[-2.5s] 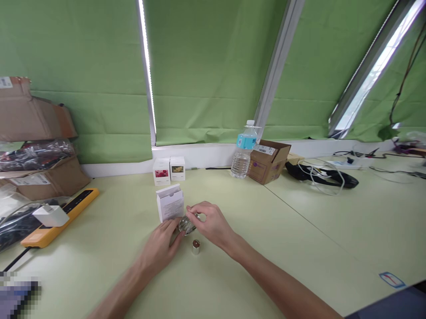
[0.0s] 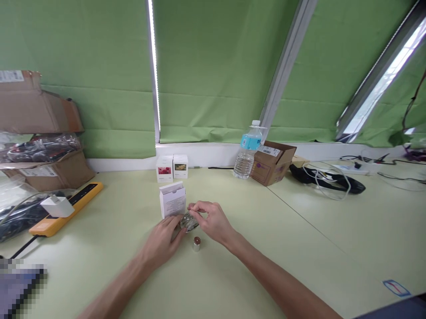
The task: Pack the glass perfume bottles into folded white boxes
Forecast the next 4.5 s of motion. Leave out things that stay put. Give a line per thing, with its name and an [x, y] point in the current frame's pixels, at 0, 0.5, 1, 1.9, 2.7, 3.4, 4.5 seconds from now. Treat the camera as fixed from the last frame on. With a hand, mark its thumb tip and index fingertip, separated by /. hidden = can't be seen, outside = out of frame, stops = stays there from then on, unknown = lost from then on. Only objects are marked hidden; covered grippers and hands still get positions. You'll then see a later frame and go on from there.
right hand: [192, 211]/[190, 219] [193, 214]/[189, 213] [194, 214]/[188, 207] [193, 213]/[188, 212] [194, 210]/[189, 208] [195, 213]/[191, 217] [197, 210]/[195, 207]

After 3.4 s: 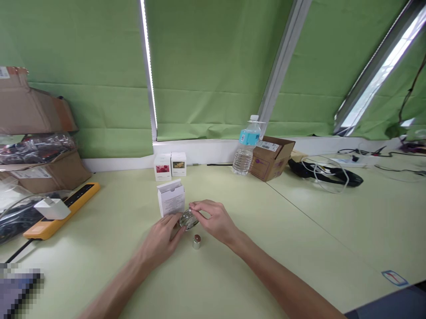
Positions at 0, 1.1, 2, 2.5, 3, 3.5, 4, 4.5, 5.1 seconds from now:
glass perfume bottle: [188, 220] [189, 219] [192, 224] [192, 226] [192, 226] [193, 225] [196, 222] [191, 224] [198, 211]
silver perfume cap: [197, 240] [197, 240] [203, 205] [196, 212] [195, 211] [196, 212] [196, 210] [197, 219] [214, 214]
white box with white flower picture: [171, 198] [171, 198] [171, 198] [171, 198] [171, 198] [171, 198] [171, 198] [173, 201] [184, 213]
left hand: [183, 228]/[186, 219] [184, 227]/[187, 220] [185, 232]/[190, 222] [185, 233]/[191, 223] [185, 233]/[191, 223] [187, 234]/[192, 222] [173, 219]/[171, 207] [172, 214]/[169, 205] [177, 221]/[181, 210]
right hand: [194, 211]/[190, 215] [196, 208]/[194, 205] [201, 211]/[198, 202] [196, 216]/[194, 215] [195, 214]/[194, 220] [197, 220]/[194, 216] [194, 228]/[195, 216] [195, 231]/[194, 222] [208, 216]/[203, 204]

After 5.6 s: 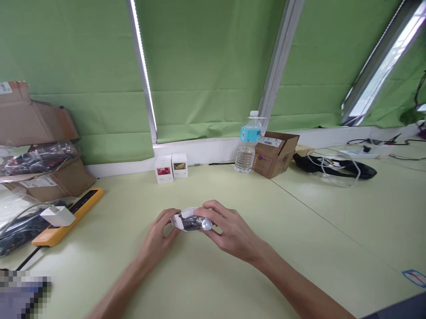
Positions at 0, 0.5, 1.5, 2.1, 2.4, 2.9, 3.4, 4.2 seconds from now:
silver perfume cap: [206, 224] [205, 225] hidden hidden hidden [188, 223] [189, 215] hidden
left hand: [178, 226]/[183, 215] [177, 226]/[182, 214] [176, 228]/[184, 217] [177, 229]/[186, 218] [178, 229]/[186, 218] [182, 230]/[188, 216] [184, 230]/[183, 212] [175, 220]/[174, 214]
right hand: [203, 225]/[195, 216] [200, 230]/[194, 220] [204, 231]/[194, 227] [205, 229]/[192, 228] [200, 233]/[191, 236] [208, 225]/[198, 220] [204, 227]/[195, 219] [203, 223]/[193, 214]

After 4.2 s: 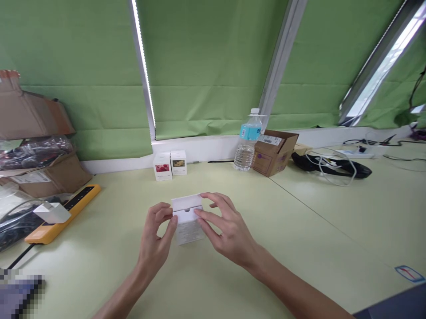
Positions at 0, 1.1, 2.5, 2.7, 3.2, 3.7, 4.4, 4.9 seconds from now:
white box with white flower picture: [188, 222] [190, 225] [191, 229] [192, 224] [192, 223] [187, 211] [178, 165] [179, 166]
left hand: [175, 217]/[173, 211] [176, 221]/[182, 214] [181, 237]/[191, 219] [188, 234]/[180, 205] [186, 227]/[188, 220] [174, 217]/[176, 207] [168, 206]/[173, 208] [164, 202]/[169, 208]
right hand: [203, 220]/[193, 212] [203, 220]/[194, 211] [201, 219]/[192, 204] [188, 253]/[187, 206] [196, 228]/[189, 205] [191, 216]/[186, 196] [179, 174]/[181, 154] [175, 177]/[185, 156]

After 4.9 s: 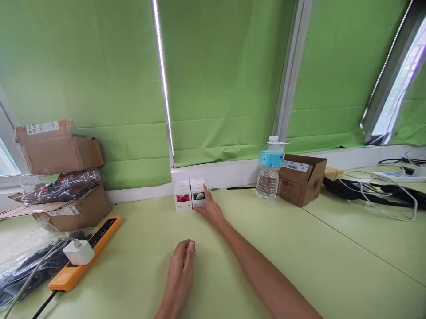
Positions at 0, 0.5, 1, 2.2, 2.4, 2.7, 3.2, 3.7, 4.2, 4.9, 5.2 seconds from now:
left hand: [192, 242]/[196, 248] [191, 246]/[194, 252] [190, 282]/[190, 280] outside outside outside outside outside outside outside outside
right hand: [196, 207]/[206, 185] [199, 211]/[214, 190] [210, 258]/[216, 227] outside outside outside outside outside outside outside outside

